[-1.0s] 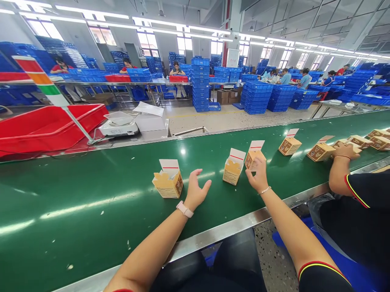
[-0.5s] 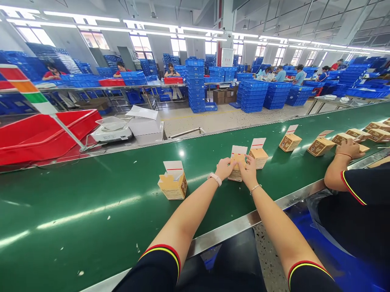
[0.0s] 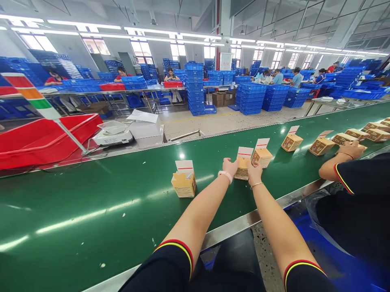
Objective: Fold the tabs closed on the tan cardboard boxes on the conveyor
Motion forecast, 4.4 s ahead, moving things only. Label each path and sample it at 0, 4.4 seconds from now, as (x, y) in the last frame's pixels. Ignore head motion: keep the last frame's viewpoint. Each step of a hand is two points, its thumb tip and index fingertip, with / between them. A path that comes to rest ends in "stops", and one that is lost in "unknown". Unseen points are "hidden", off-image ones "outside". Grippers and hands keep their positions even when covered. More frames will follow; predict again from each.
right hand: (247, 162)/(253, 162) (175, 193)/(170, 182)

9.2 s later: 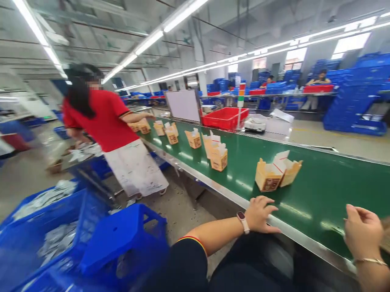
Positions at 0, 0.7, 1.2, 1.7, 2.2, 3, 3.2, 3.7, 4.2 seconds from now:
tan cardboard box: (268, 174) (275, 183) (284, 189) (280, 176) (322, 195) (322, 195) (322, 195) (322, 195) (359, 216)
tan cardboard box: (289, 170) (303, 181) (312, 193) (323, 198) (347, 202) (388, 228) outside hidden hidden
left hand: (281, 234)/(277, 211) (274, 192)/(267, 172) (275, 197)/(279, 176) (285, 191)/(266, 171) (323, 226)/(330, 219) (366, 239)/(353, 223) (372, 247)/(365, 234) (325, 210)/(326, 197) (347, 210)/(338, 200)

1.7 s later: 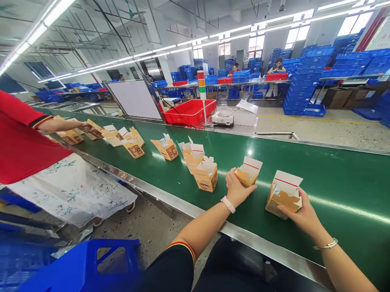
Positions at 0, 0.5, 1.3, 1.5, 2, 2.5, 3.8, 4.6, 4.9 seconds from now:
tan cardboard box: (247, 174) (283, 194) (283, 194) (283, 194) (283, 194) (313, 204) outside stops
tan cardboard box: (283, 197) (304, 207) (337, 229) (361, 235) hidden hidden hidden hidden hidden
tan cardboard box: (206, 175) (206, 175) (206, 175) (206, 175) (206, 175) (206, 175) (206, 175) (368, 242) (373, 247)
left hand: (253, 187)/(235, 169) (286, 219)/(291, 210) (318, 221)/(309, 208) (323, 231)/(318, 218) (287, 202)/(287, 188) (304, 196)/(296, 187) (296, 233)/(284, 204) (334, 228)/(325, 212) (348, 234)/(339, 218)
right hand: (278, 205)/(289, 187) (292, 217)/(288, 207) (319, 218)/(326, 212) (328, 227)/(350, 225) (315, 211)/(329, 200) (311, 200)/(323, 203) (298, 236)/(303, 235) (347, 232)/(359, 234) (351, 236)/(365, 234)

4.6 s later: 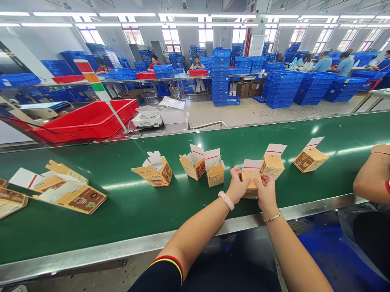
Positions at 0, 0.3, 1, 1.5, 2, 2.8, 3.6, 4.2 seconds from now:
tan cardboard box: (250, 182) (255, 182) (370, 163) stops
tan cardboard box: (214, 170) (214, 170) (232, 168) (245, 171) (252, 169) (277, 173) (343, 156) (343, 156)
tan cardboard box: (194, 164) (194, 164) (194, 164) (194, 164) (194, 164) (194, 164) (259, 167) (263, 168)
left hand: (249, 179)/(243, 170) (256, 178)/(251, 170) (233, 172)/(235, 166) (244, 168)/(235, 163) (262, 186)/(242, 158) (273, 172)/(270, 167) (256, 178)/(256, 168) (262, 167)/(255, 160)
right hand: (254, 177)/(261, 175) (258, 178)/(264, 173) (238, 165)/(235, 164) (248, 166)/(254, 167) (259, 170)/(259, 170) (268, 170)/(275, 169) (258, 174)/(256, 166) (263, 167)/(268, 165)

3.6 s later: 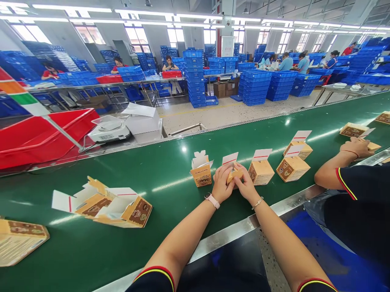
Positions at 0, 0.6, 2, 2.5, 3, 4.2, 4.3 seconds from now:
tan cardboard box: (232, 170) (237, 170) (332, 143) stops
tan cardboard box: (202, 172) (202, 172) (233, 167) (243, 166) (253, 163) (279, 168) (281, 169)
left hand: (234, 180)/(233, 170) (239, 166)/(232, 161) (231, 171)/(235, 162) (238, 161)/(231, 153) (251, 166)/(236, 156) (271, 179)/(264, 162) (271, 178)/(267, 167)
right hand: (234, 176)/(233, 167) (240, 166)/(246, 164) (235, 174)/(231, 167) (245, 161)/(250, 159) (253, 163)/(253, 165) (281, 169)/(280, 166) (281, 172)/(280, 167)

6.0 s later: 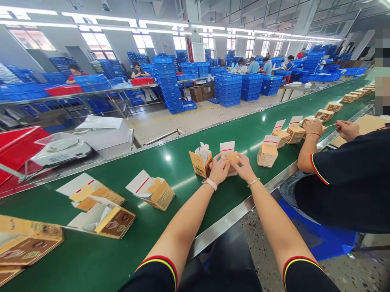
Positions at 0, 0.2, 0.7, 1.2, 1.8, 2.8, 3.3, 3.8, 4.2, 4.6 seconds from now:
tan cardboard box: (230, 161) (233, 160) (243, 156) (271, 145) stops
tan cardboard box: (202, 161) (202, 161) (202, 161) (215, 159) (229, 164) (245, 158) (247, 157) (248, 155) (284, 147) (280, 150)
left hand: (230, 162)/(231, 162) (232, 157)/(230, 155) (239, 157)/(235, 154) (226, 159)/(216, 151) (236, 163)/(235, 167) (237, 168)/(234, 168) (254, 172)/(245, 160) (254, 163)/(239, 153) (287, 152)/(272, 142) (287, 160)/(270, 143)
right hand: (229, 162)/(230, 161) (236, 156)/(237, 160) (245, 158)/(252, 156) (230, 159)/(234, 151) (236, 161)/(235, 158) (262, 159)/(262, 155) (253, 167)/(251, 161) (253, 160)/(252, 151) (290, 146)/(279, 136) (293, 143)/(281, 143)

